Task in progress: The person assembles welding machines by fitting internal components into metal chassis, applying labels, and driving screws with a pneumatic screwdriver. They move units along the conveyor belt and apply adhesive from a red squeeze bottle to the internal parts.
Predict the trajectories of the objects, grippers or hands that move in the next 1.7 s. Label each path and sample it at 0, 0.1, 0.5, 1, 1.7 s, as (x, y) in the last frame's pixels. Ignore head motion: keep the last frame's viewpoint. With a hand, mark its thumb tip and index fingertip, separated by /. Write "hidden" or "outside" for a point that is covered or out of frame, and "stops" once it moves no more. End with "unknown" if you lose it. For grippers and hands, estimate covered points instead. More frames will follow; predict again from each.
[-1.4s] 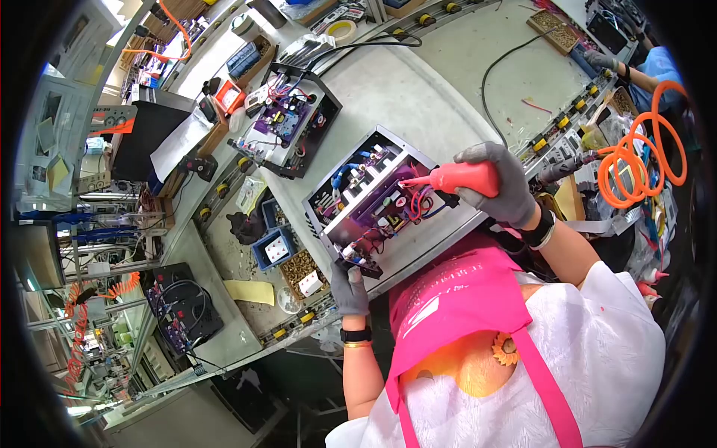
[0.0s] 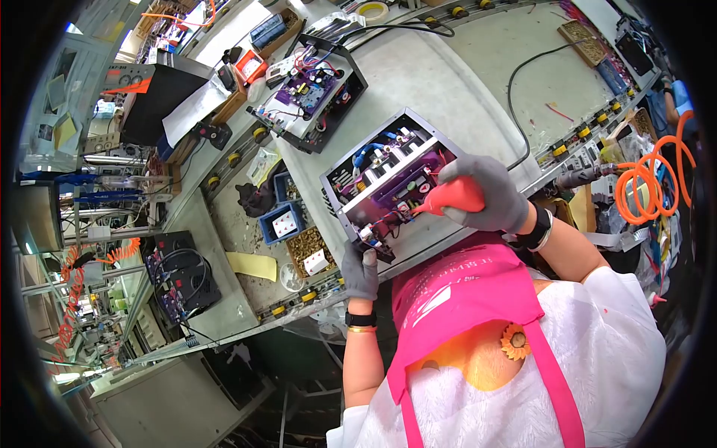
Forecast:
red squeeze bottle: (454, 196) (453, 196) (405, 214) (410, 226) (396, 214)
open welding machine chassis with purple circuit board: (392, 185) (392, 184) (393, 183) (390, 178) (389, 166)
left hand: (372, 251)/(365, 237) (372, 251)/(365, 238) (373, 251)/(365, 238) (357, 238)/(357, 227) (332, 214)/(341, 199)
right hand: (449, 208)/(449, 179) (445, 210)/(446, 175) (401, 228)/(398, 196) (415, 231)/(407, 214) (401, 226)/(391, 206)

